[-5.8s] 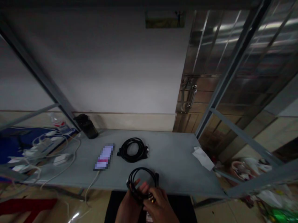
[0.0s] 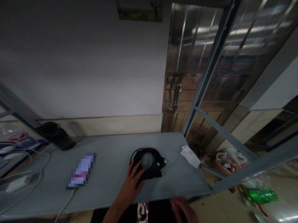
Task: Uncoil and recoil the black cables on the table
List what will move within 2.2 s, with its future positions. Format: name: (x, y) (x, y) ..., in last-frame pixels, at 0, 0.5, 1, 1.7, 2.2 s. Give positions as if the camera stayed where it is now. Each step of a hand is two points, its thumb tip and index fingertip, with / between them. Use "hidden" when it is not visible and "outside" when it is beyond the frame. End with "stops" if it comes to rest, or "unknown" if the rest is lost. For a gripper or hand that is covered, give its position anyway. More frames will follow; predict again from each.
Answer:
bundle of coiled black cables: (148, 163) (158, 164) (158, 163) (158, 162) (163, 153)
left hand: (142, 179)/(146, 169) (128, 181)/(130, 169) (111, 186)/(113, 177) (111, 187)/(114, 179) (111, 187)/(114, 179)
right hand: (168, 206)/(166, 200) (166, 179)/(160, 170) (162, 181)/(163, 167) (153, 178)/(153, 169) (161, 166)/(161, 159)

